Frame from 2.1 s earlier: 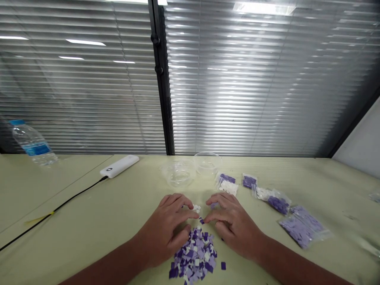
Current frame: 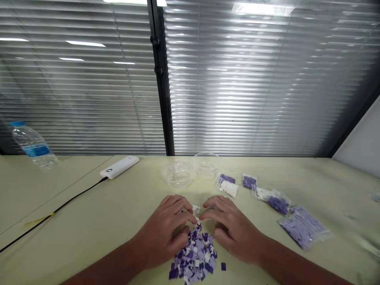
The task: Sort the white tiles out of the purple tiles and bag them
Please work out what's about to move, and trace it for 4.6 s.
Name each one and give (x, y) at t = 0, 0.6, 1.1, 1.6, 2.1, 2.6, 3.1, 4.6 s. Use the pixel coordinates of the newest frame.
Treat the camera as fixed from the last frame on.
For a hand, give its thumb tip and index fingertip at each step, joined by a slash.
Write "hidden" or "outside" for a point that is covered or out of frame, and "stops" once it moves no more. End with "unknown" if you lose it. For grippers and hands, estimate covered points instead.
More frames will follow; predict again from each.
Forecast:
small white tile: (195, 225) (198, 221) (196, 212) (196, 212) hidden hidden hidden hidden
left hand: (183, 229)/(198, 228) (183, 227)/(201, 224) (180, 222)/(196, 214) (183, 229)/(196, 231) (183, 231)/(203, 230) (183, 230)/(201, 231) (184, 230)/(201, 230) (181, 222)/(199, 225)
right hand: (219, 228)/(200, 222) (220, 228)/(202, 227) (219, 227)/(203, 227) (220, 227)/(202, 227) (220, 227)/(203, 230) (219, 230)/(202, 232) (219, 231)/(201, 232) (219, 236)/(197, 233)

